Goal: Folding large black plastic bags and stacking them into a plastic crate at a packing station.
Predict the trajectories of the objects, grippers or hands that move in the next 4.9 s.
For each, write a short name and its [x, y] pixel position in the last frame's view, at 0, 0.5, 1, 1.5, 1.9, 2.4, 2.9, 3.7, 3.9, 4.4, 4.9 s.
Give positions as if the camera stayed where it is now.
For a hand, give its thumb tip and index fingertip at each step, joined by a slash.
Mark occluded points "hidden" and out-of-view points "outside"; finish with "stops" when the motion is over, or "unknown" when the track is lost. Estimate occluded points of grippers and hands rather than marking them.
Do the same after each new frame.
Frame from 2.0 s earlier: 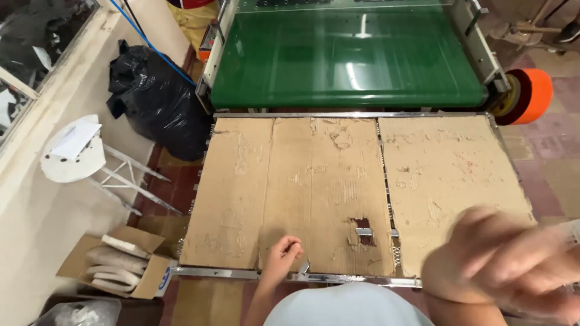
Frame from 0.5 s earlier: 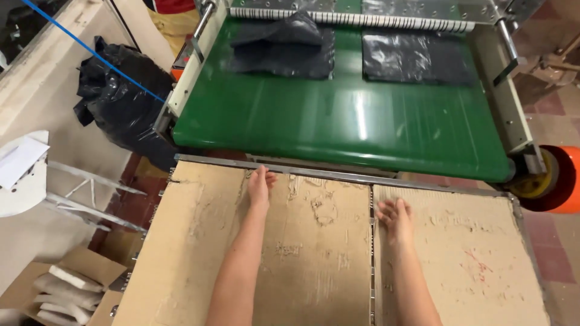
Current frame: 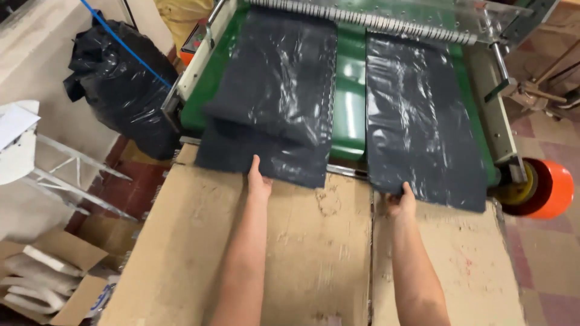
black plastic bag: [274, 100] [216, 236] [222, 299] [229, 290] [234, 287] [226, 281] [228, 292] outside outside [240, 243] [225, 235]
black plastic bag: [421, 122] [424, 254] stops
left hand: [258, 149]/[262, 155] [200, 300]/[218, 295] outside outside outside outside/[140, 322] outside/[159, 325] outside outside [186, 268]/[170, 270] [168, 288]/[158, 299]
right hand: [405, 179]/[400, 185] outside/[358, 321] outside outside outside outside outside/[301, 322] outside outside [311, 270]/[328, 272] [304, 284]/[313, 287]

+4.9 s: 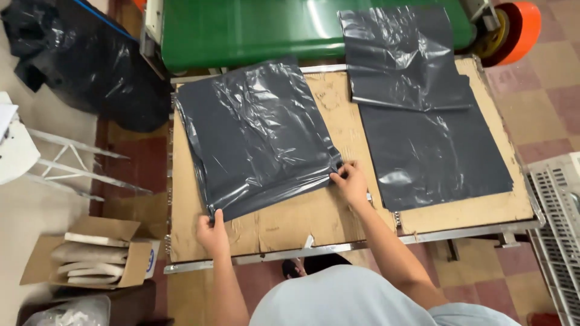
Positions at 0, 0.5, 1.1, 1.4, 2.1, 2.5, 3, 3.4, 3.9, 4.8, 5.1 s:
black plastic bag: [258, 138] [263, 151] [261, 169] [261, 169] [264, 186] [266, 190] [268, 188] [274, 187] [271, 187] [264, 189] [264, 189]
black plastic bag: [421, 110] [421, 110] [421, 110] [421, 110] [421, 110] [421, 110] [421, 110] [421, 110] [414, 112] [420, 105] [448, 132]
left hand: [219, 213]/[215, 223] [238, 201]/[229, 194] [269, 169]/[256, 157] [222, 131]/[252, 142] [221, 175]/[202, 165] [265, 187]/[240, 166] [248, 234]/[237, 239] [238, 179]/[247, 185] unknown
right hand: [331, 175]/[339, 175] [319, 195]/[316, 181] [279, 108]/[275, 73] [282, 99]/[278, 95] [296, 192]/[300, 177] [269, 176]/[277, 147] [269, 246]/[268, 208] [307, 222]/[295, 226] [461, 178]/[473, 172] [513, 146]/[523, 135] [567, 191]/[562, 184]

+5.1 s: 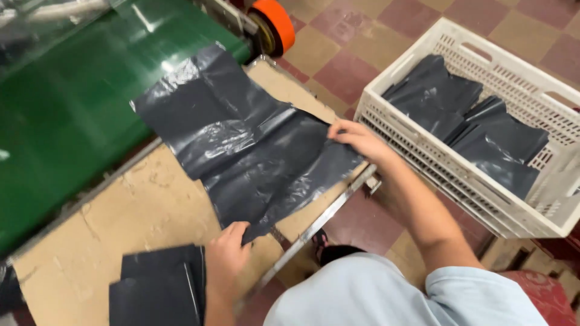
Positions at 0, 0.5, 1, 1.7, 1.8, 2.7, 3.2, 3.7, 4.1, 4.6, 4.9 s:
black plastic bag: [246, 145] [267, 195] [253, 160] [256, 163] [254, 160] [262, 177] [276, 188] [286, 165] [288, 162] [263, 190] [253, 222]
left hand: [251, 246]/[248, 227] [276, 286]/[282, 260] [179, 168]/[183, 177] [220, 144]/[226, 147] [205, 144]/[227, 147] [232, 209]/[213, 206] [289, 210]/[288, 215] [257, 172]/[248, 181] [267, 158]/[258, 157] [170, 251]/[154, 244] [122, 309]/[109, 308]
right hand: [338, 140]/[332, 137] [416, 170]/[416, 165] [257, 92]/[260, 89] [246, 103]/[238, 96] [242, 100]/[234, 94] [318, 164]/[314, 165] [295, 232]/[285, 225] [319, 176]/[316, 183] [301, 146]/[304, 118] [278, 171]/[285, 169] [275, 201]/[281, 201]

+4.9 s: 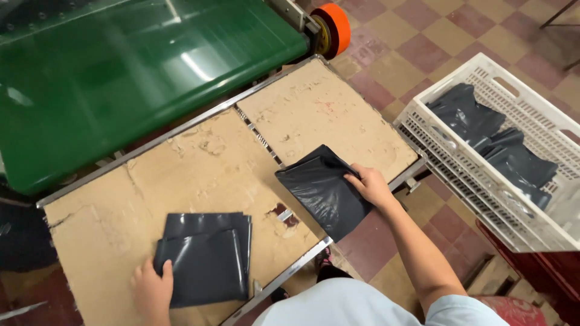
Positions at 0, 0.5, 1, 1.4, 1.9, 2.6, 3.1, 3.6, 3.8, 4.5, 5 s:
black plastic bag: [205, 259] [214, 250] [222, 239] [215, 253] hidden hidden hidden hidden hidden hidden hidden
black plastic bag: [326, 190] [321, 214] [281, 224] [230, 235] [197, 254] [222, 251] [410, 131] [484, 117] [462, 119] stops
black plastic bag: hidden hidden hidden hidden hidden hidden hidden hidden hidden [84, 83] [128, 140]
black plastic bag: hidden hidden hidden hidden hidden hidden hidden hidden hidden [215, 22] [257, 74]
left hand: [168, 263]/[152, 261] [173, 247]/[162, 253] [170, 239]/[161, 239] [175, 227]/[171, 225] [126, 276]/[138, 265] [195, 230]/[181, 224] [370, 159]/[363, 158] [362, 166]/[362, 169] [248, 182]/[253, 183] [110, 146]/[132, 148] unknown
right hand: [346, 175]/[349, 177] [343, 196]/[346, 197] [301, 199]/[306, 198] [239, 209]/[246, 207] [203, 230]/[204, 225] [218, 228]/[208, 213] [441, 134]/[440, 132] [491, 107]/[485, 107] [443, 100]/[444, 97] [270, 65]/[266, 85] [310, 124]/[313, 131]

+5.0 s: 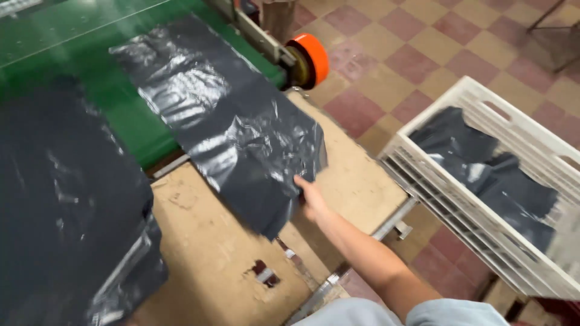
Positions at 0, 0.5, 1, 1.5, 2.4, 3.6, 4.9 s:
black plastic bag: [69, 226] outside outside [124, 306] [138, 296] outside outside
black plastic bag: [227, 122] [283, 190] stops
right hand: [288, 173]/[295, 175] outside/[289, 300] [224, 314]/[218, 279] [224, 285]/[227, 271] [158, 219]/[140, 200] outside [251, 303]/[250, 294]

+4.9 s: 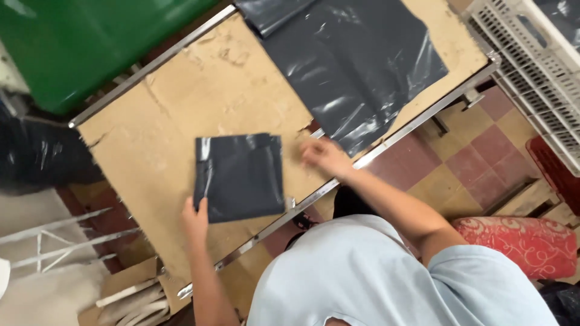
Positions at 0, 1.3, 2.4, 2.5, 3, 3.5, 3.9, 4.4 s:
black plastic bag: [349, 63] [421, 55] [339, 48] [348, 51] [368, 63] [363, 86] [368, 83] [386, 78]
left hand: [205, 197]/[195, 198] [406, 174]/[411, 158] [280, 74]/[271, 80] [293, 62]/[280, 59] [277, 66]/[309, 59] [311, 108]/[290, 101] [357, 152]/[352, 152] [336, 71]/[340, 87]
right hand: [305, 153]/[303, 147] [545, 32]/[538, 25] outside outside [391, 13]/[393, 10] [421, 87]/[412, 81] [375, 143]/[359, 120] [413, 96]/[409, 101]

